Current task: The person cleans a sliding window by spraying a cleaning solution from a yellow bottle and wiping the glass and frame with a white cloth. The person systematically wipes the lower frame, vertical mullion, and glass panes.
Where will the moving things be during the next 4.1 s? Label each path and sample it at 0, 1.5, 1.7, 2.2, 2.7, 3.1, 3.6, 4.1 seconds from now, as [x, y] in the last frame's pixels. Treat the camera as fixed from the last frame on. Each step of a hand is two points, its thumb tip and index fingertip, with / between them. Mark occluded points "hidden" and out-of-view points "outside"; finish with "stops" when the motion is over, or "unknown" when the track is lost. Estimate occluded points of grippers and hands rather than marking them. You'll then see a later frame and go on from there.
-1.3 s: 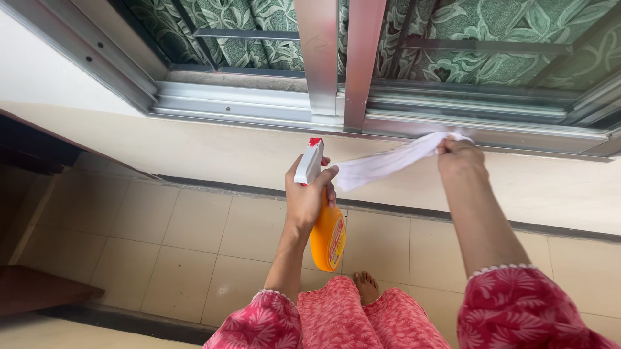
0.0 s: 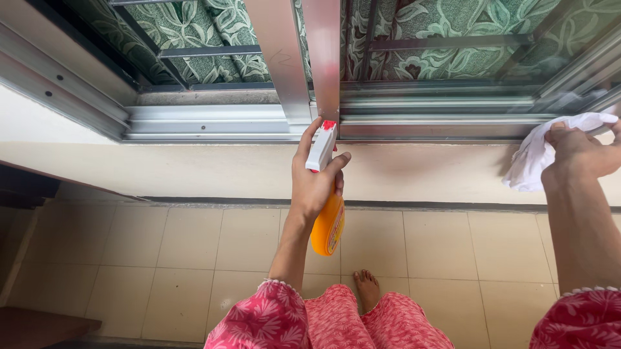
yellow spray bottle: [326, 208] [331, 156] [306, 162] [287, 216] [299, 227] [299, 224] [260, 201] [248, 187]
white cloth: [539, 147] [465, 168] [458, 165] [447, 185] [461, 172] [434, 181] [444, 194] [430, 185]
aluminium-framed sliding glass pane: [471, 58] [484, 64] [451, 64] [361, 65] [331, 64] [326, 64] [359, 70] [388, 69]
left hand: [345, 161]/[323, 118] [352, 143]/[335, 132] [326, 135]/[308, 126] [291, 133]/[289, 142] [304, 146]/[303, 156] [299, 143]/[299, 151] [241, 137]/[183, 121] [224, 114]/[199, 82]
right hand: [556, 132]/[606, 123] [537, 120]/[588, 119] [486, 133]/[578, 111] [487, 159]/[548, 123] [478, 157]/[504, 114] [467, 157]/[495, 113] [465, 177]/[498, 158] [454, 167]/[465, 165]

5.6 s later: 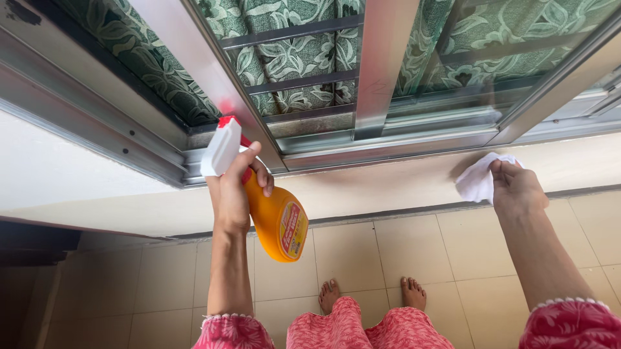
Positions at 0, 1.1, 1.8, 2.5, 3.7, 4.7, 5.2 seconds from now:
yellow spray bottle: [270, 207] [317, 197] [325, 197] [319, 207] [277, 232] [255, 228] [320, 221]
white cloth: [478, 177] [449, 177] [444, 158] [428, 150] [326, 154] [358, 189] [411, 163]
aluminium-framed sliding glass pane: [388, 68] [456, 66] [469, 51] [463, 52] [509, 55] stops
left hand: [256, 146]/[252, 155] [334, 142]/[324, 108] [355, 142]/[336, 93] [348, 151]/[331, 102] [297, 165]/[298, 160] [265, 156]/[265, 156] [345, 158]/[331, 159]
right hand: [504, 163]/[508, 162] [485, 164]/[488, 166] [476, 139]/[479, 135] [415, 148]/[429, 139] [332, 132]/[328, 124] [373, 156]/[371, 164] [432, 154]/[438, 149]

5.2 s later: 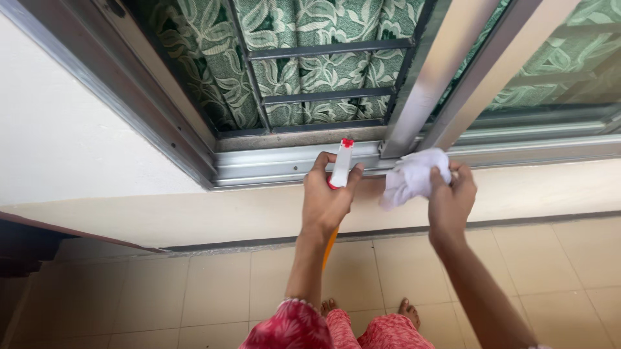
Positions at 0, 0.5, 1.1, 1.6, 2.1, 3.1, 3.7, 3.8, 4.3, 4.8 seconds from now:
yellow spray bottle: [333, 228] [374, 224] [338, 236] [325, 235] [323, 237] [316, 233] [313, 243] [309, 251] [316, 242] [339, 241]
white cloth: [414, 176] [438, 222] [381, 153] [360, 160] [360, 152] [350, 171] [349, 168] [346, 177] [355, 170] [381, 206]
left hand: [360, 168]/[344, 169] [395, 159]/[379, 160] [353, 176]/[337, 164] [339, 168]/[322, 156] [340, 171]/[327, 155] [333, 160]/[318, 151] [330, 171]/[316, 159] [326, 176]/[313, 166] [335, 170]/[320, 157] [358, 172]/[345, 165]
right hand: [434, 169]/[439, 164] [456, 205]/[455, 203] [405, 135]/[404, 127] [369, 140]/[381, 140] [379, 123]/[387, 126] [351, 124]/[354, 126] [348, 125]/[349, 126] [348, 123]/[349, 124] [364, 130]/[365, 131] [397, 194]/[396, 191]

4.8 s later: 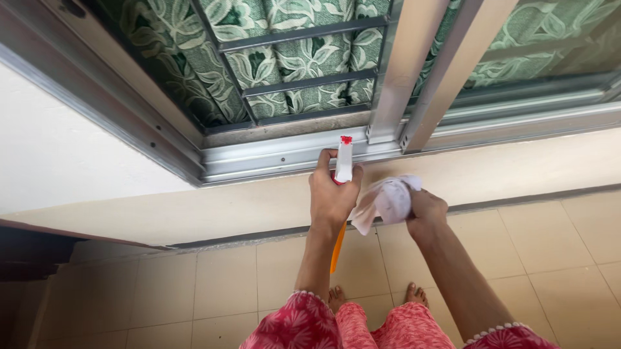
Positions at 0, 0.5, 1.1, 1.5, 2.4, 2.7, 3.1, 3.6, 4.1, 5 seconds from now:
yellow spray bottle: [341, 235] [369, 235] [367, 236] [353, 245] [299, 243] [301, 232] [296, 239] [292, 237] [297, 230] [295, 235]
white cloth: [387, 200] [410, 209] [407, 207] [386, 168] [352, 151] [341, 137] [339, 147] [340, 153] [351, 148] [318, 152]
left hand: [358, 166]/[345, 159] [391, 179]/[378, 170] [390, 176]/[375, 170] [367, 184]/[350, 173] [309, 183]/[298, 176] [311, 171]/[301, 164] [307, 177]/[296, 168] [304, 173]/[296, 165] [306, 168]/[301, 159] [303, 170]/[301, 162]
right hand: [403, 187]/[403, 185] [426, 202]/[427, 198] [417, 196]/[416, 193] [396, 158]/[401, 151] [354, 145]/[372, 142] [348, 121]/[360, 127] [345, 130]/[360, 135] [354, 140]/[369, 140] [356, 146]/[361, 143] [327, 160]/[327, 145]

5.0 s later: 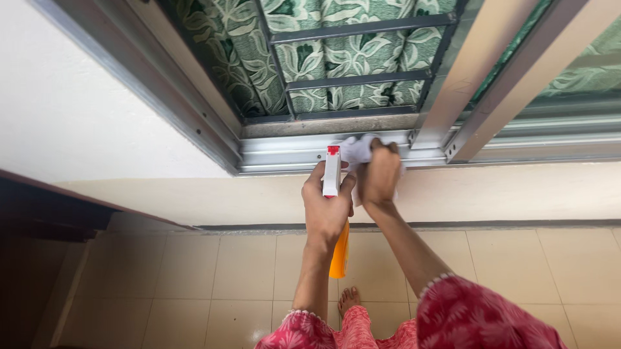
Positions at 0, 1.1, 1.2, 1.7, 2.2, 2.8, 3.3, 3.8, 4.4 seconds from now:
yellow spray bottle: [341, 238] [347, 236] [347, 237] [344, 236] [357, 242] [368, 249] [374, 242] [495, 100] [583, 51]
white cloth: [360, 155] [392, 148] [388, 162] [396, 168] [439, 155] [538, 13] outside [545, 14] [527, 62]
left hand: [352, 174]/[349, 166] [369, 172]/[364, 160] [371, 170]/[363, 159] [369, 173]/[358, 158] [395, 170]/[373, 148] [411, 161]/[384, 142] [433, 129]/[397, 116] unknown
right hand: [369, 164]/[370, 149] [413, 145]/[414, 136] [411, 153]/[411, 145] [415, 159]/[423, 157] [468, 152]/[492, 133] [472, 61]/outside outside [450, 81]/[479, 19] [433, 114]/[451, 60]

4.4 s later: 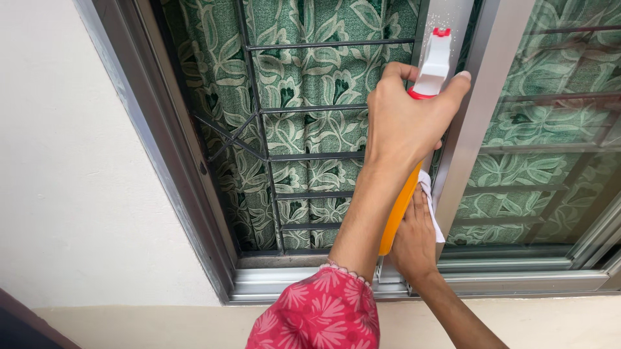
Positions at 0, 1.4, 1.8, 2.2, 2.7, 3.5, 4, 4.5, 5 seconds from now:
yellow spray bottle: [408, 184] [354, 242] [349, 249] [350, 242] [338, 241] [350, 214] [349, 214] [343, 207] [344, 208]
white cloth: [428, 194] [444, 35] [412, 138] [419, 91] [415, 96] [419, 45] [413, 90] [421, 34] [421, 56]
left hand: [464, 74]/[425, 83] [389, 143]/[361, 147] [384, 149]/[360, 153] [386, 144]/[358, 143] [376, 141]/[353, 144] [393, 108]/[369, 113] [388, 110]/[365, 115] [385, 97]/[359, 104] [389, 100]/[363, 108]
right hand: [385, 225]/[387, 192] [405, 83]/[422, 35] [377, 182]/[383, 147] [379, 127]/[391, 92] [382, 138]/[387, 103] [377, 109]/[392, 53] [367, 151]/[384, 100] [375, 104]/[388, 47] [378, 118]/[394, 59]

